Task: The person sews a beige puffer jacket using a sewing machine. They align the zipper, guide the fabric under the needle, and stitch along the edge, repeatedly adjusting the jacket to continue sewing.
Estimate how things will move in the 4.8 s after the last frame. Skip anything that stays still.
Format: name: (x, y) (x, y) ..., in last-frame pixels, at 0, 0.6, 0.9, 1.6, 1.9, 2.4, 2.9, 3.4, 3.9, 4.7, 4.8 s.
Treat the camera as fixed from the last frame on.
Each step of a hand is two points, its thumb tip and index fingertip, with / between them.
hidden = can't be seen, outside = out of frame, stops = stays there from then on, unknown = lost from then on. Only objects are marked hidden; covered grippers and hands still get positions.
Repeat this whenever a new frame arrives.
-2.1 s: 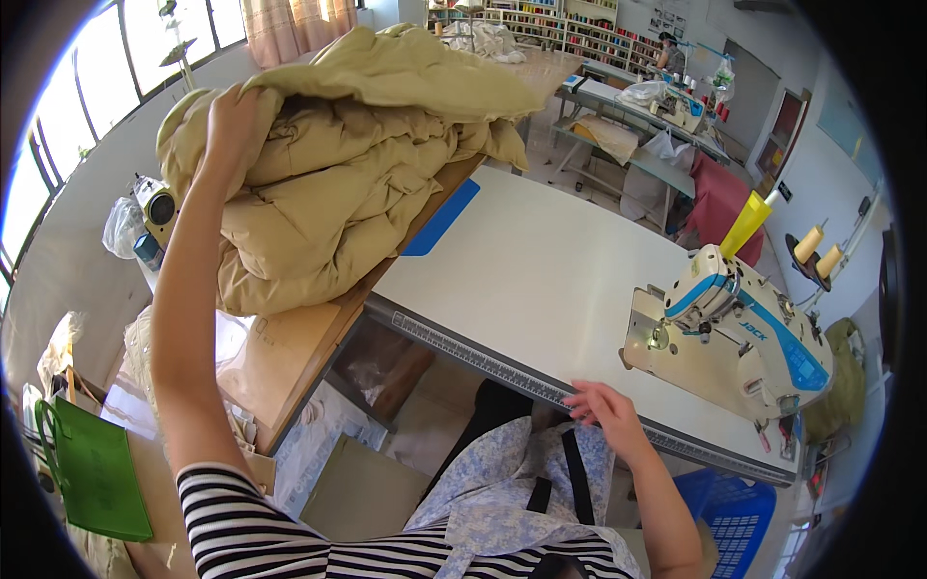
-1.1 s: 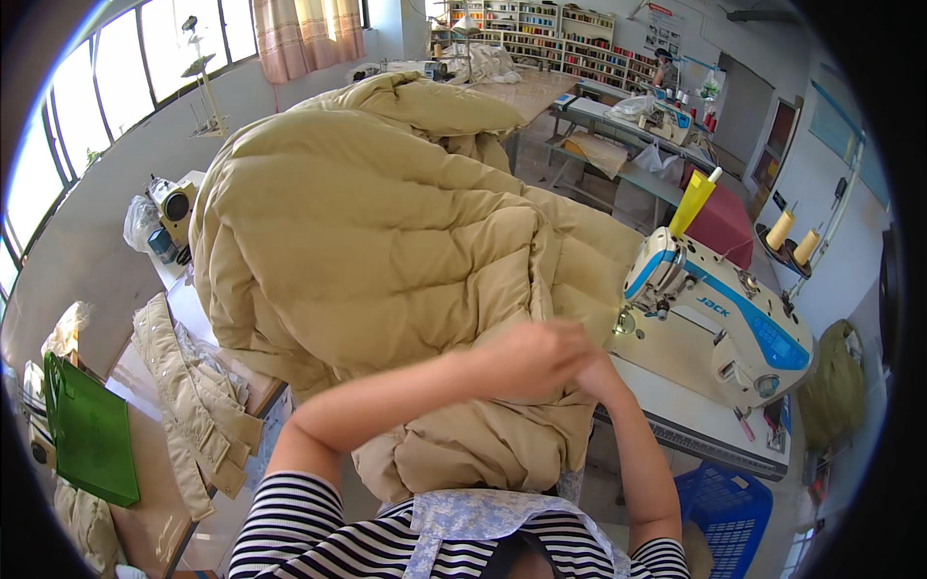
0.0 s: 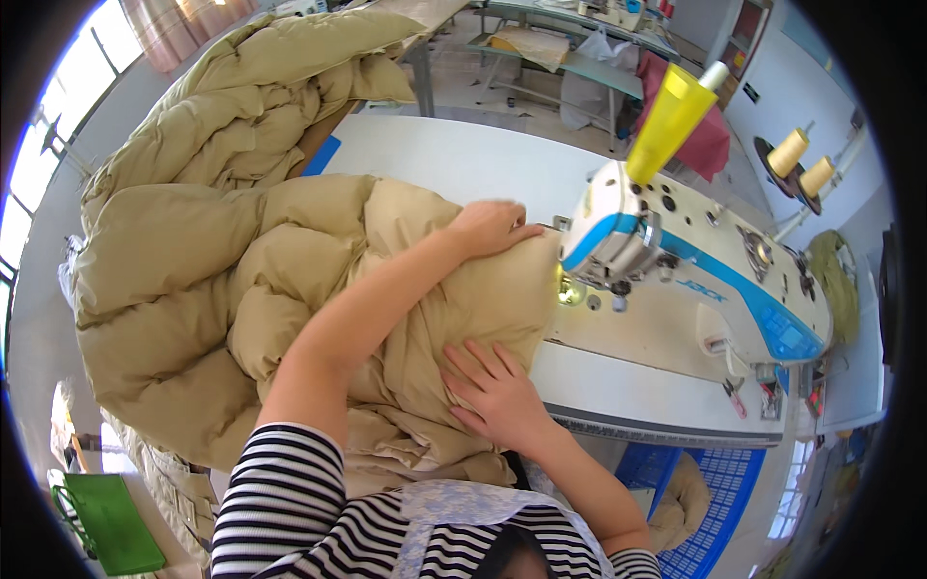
beige puffer jacket: (297, 311) (295, 324) (288, 329) (279, 360) (280, 360) (299, 346) (319, 349) (331, 335) (325, 323) (379, 361) (383, 363)
left hand: (533, 230)/(517, 227) (455, 238)/(459, 252) (466, 243)/(455, 244) (509, 350)/(517, 338) (515, 359)/(524, 341) (537, 304)/(533, 290) (548, 340)/(531, 342) (564, 341)/(537, 328) (537, 321)/(522, 307) (534, 402)/(557, 398) (530, 403)/(554, 399)
right hand: (457, 412)/(446, 375) outside (549, 339)/(548, 328) (529, 364)/(547, 365) (529, 369)/(550, 366) (468, 490)/(475, 501) (569, 332)/(568, 339) (573, 326)/(569, 334) (559, 324)/(568, 326) (566, 407)/(585, 415) (566, 414)/(583, 424)

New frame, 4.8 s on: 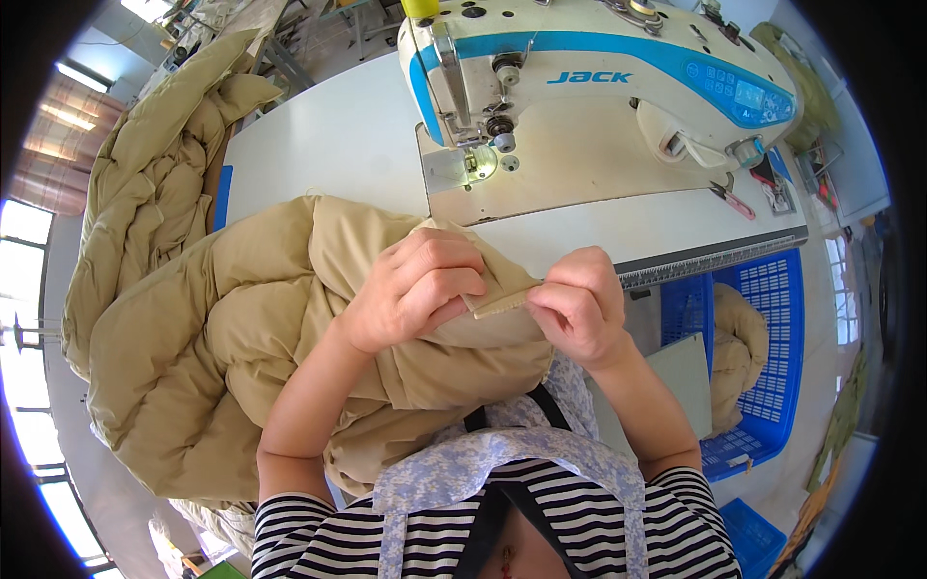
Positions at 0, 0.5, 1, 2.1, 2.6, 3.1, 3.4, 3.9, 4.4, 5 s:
beige puffer jacket: (290, 326) (290, 328) (290, 328) (292, 314) (294, 291) (295, 287) (295, 287) (297, 288) (286, 310) (286, 319)
left hand: (471, 295)/(480, 277) (480, 291)/(493, 272) (490, 249)/(493, 228) (473, 241)/(475, 206) (468, 215)/(471, 181) (471, 211)/(470, 179) (469, 210)/(469, 177) (466, 215)/(467, 182) (377, 222)/(363, 179) (455, 277)/(473, 237)
right hand: (521, 289)/(532, 291) (524, 292)/(536, 290) (517, 259)/(533, 255) (499, 257)/(499, 215) (496, 231)/(492, 191) (496, 225)/(492, 187) (494, 223)/(493, 188) (500, 226)/(493, 189) (510, 309)/(500, 303) (483, 370)/(477, 371)

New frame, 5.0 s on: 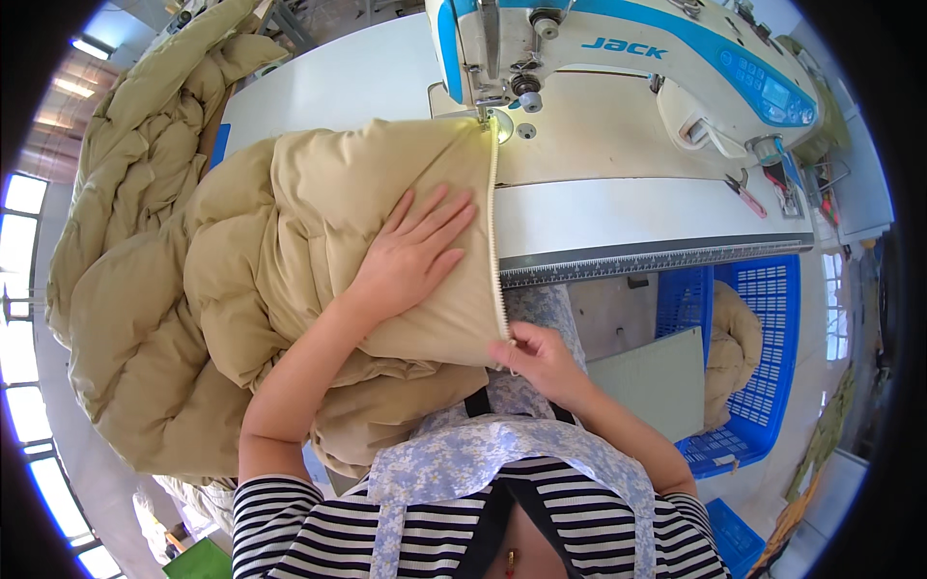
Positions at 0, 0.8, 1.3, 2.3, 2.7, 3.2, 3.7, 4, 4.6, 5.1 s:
beige puffer jacket: (275, 282) (271, 279) (287, 266) (297, 257) (292, 258) (291, 257) (271, 260) (272, 262) (275, 260) (276, 250)
left hand: (461, 246)/(484, 204) (437, 237)/(434, 232) (456, 196)/(447, 185) (464, 192)/(473, 153) (480, 139)/(476, 122) (475, 154)/(466, 133) (445, 159)/(449, 128) (449, 168)/(462, 154) (472, 219)/(462, 199) (486, 221)/(492, 194)
right hand: (484, 348)/(476, 348) (429, 365)/(417, 361) (440, 261)/(442, 221) (478, 178)/(486, 171) (460, 177)/(456, 151) (490, 150)/(488, 135) (492, 143)/(488, 133) (497, 170)/(497, 159) (507, 220)/(503, 212) (522, 240)/(512, 225)

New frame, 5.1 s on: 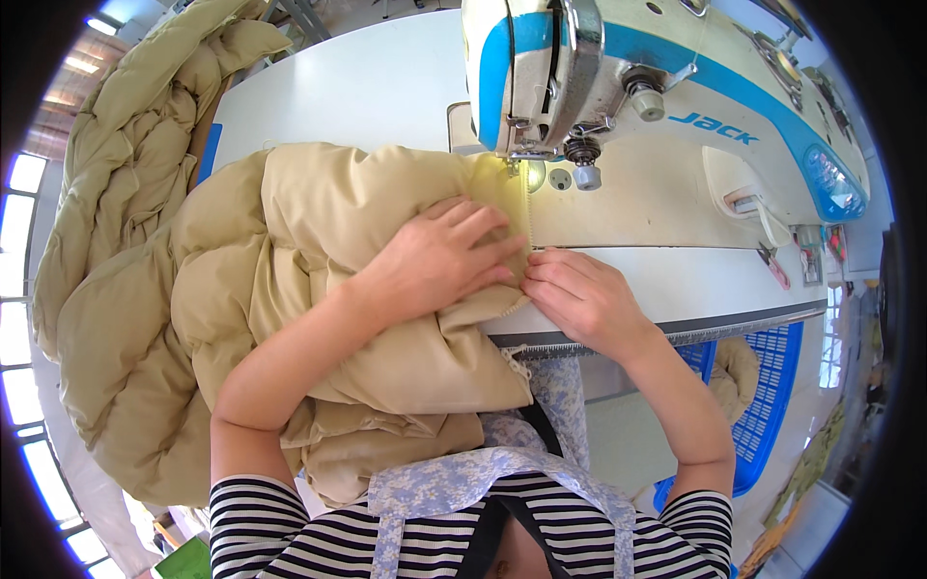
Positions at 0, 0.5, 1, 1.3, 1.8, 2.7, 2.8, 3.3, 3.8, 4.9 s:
beige puffer jacket: (268, 297) (270, 291) (267, 280) (271, 275) (259, 300) (261, 348) (258, 349) (283, 328) (271, 350) (279, 317)
left hand: (502, 275)/(512, 245) (511, 281)/(518, 247) (506, 248)/(517, 223) (499, 219)/(512, 195) (386, 254)/(400, 213) (487, 322)/(475, 302) (486, 321)/(478, 305) (475, 328)/(476, 307) (488, 325)/(472, 318) (454, 226)/(444, 214)
right hand: (539, 298)/(530, 283) (544, 304)/(536, 287) (545, 272)/(540, 260) (541, 246)/(537, 238) (499, 388)/(480, 353) (448, 464)/(467, 457) (451, 456)/(458, 443) (613, 333)/(606, 316) (433, 460)/(444, 434) (442, 273)/(484, 196)

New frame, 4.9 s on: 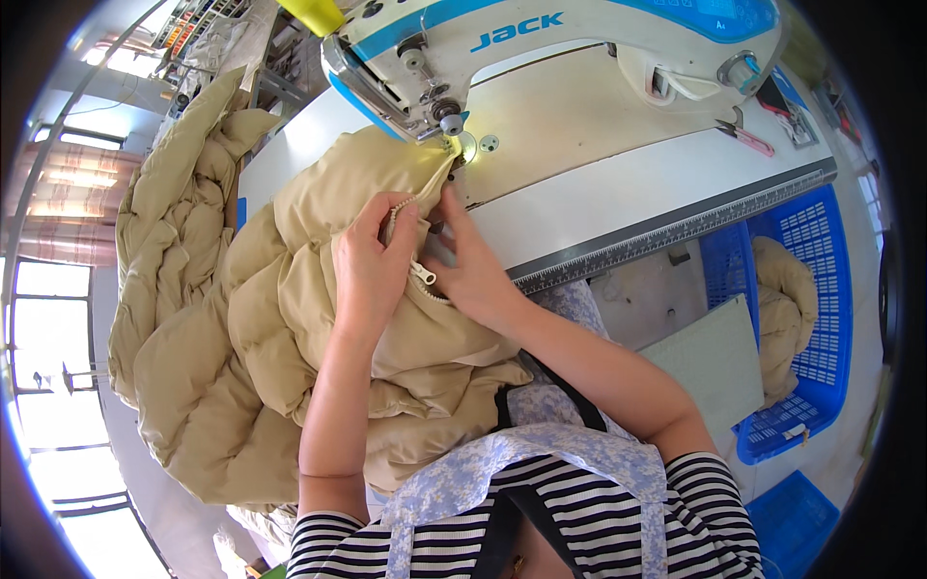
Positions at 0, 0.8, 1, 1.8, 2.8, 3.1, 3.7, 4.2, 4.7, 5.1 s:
beige puffer jacket: (297, 311) (300, 313) (306, 300) (302, 306) (310, 308) (308, 306) (301, 287) (300, 312) (326, 300) (314, 278)
left hand: (407, 211)/(403, 206) (464, 232)/(460, 224) (482, 258)/(479, 243) (455, 247)/(454, 223) (476, 262)/(486, 217) (473, 247)/(481, 209) (456, 203)/(467, 172) (427, 155)/(435, 146) (420, 106)/(431, 101) (407, 90)/(424, 101)
right hand: (421, 254)/(436, 183) (376, 320)/(367, 304) (495, 335)/(488, 324) (509, 271)/(496, 259) (531, 283)/(507, 270) (526, 268)/(504, 255) (504, 225)/(488, 217) (520, 188)/(498, 189) (450, 73)/(458, 75) (424, 65)/(423, 81)

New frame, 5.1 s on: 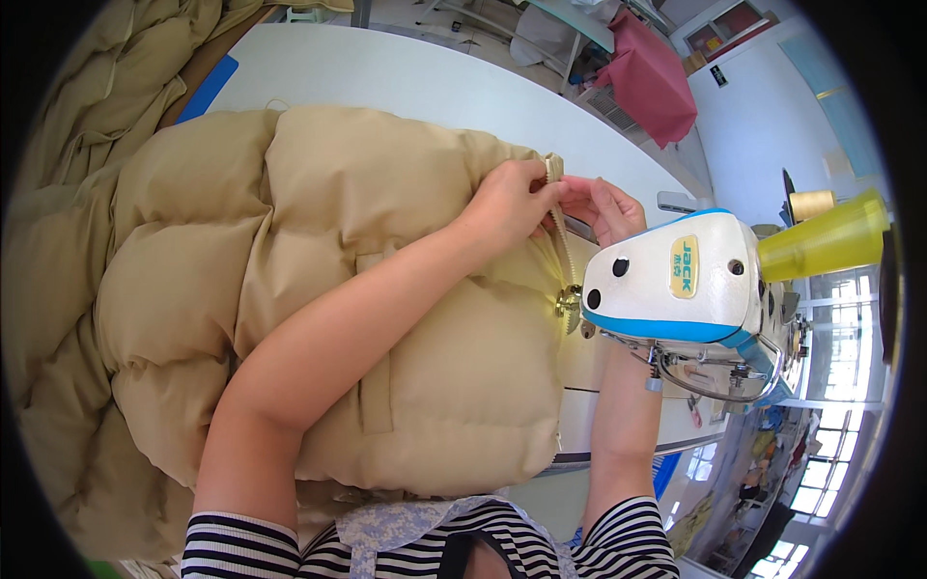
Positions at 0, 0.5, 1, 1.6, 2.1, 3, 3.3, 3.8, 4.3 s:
beige puffer jacket: (275, 282) (282, 284) (254, 380) (228, 435) (254, 367) (257, 274) (283, 309) (276, 276) (248, 253)
left hand: (567, 185)/(555, 199) (542, 172)/(547, 190) (377, 216)/(395, 191) (199, 494)/(194, 479) (67, 448)/(62, 395) (379, 379)/(379, 334) (507, 424)/(538, 392) (464, 435)/(500, 388) (481, 378)/(474, 356)
right hand: (595, 178)/(567, 177) (601, 182)/(582, 176) (603, 359)/(588, 340) (496, 482)/(477, 466) (590, 476)/(572, 456) (438, 493)/(423, 503) (441, 489)/(430, 502) (476, 446)/(483, 445) (522, 397)/(539, 360)

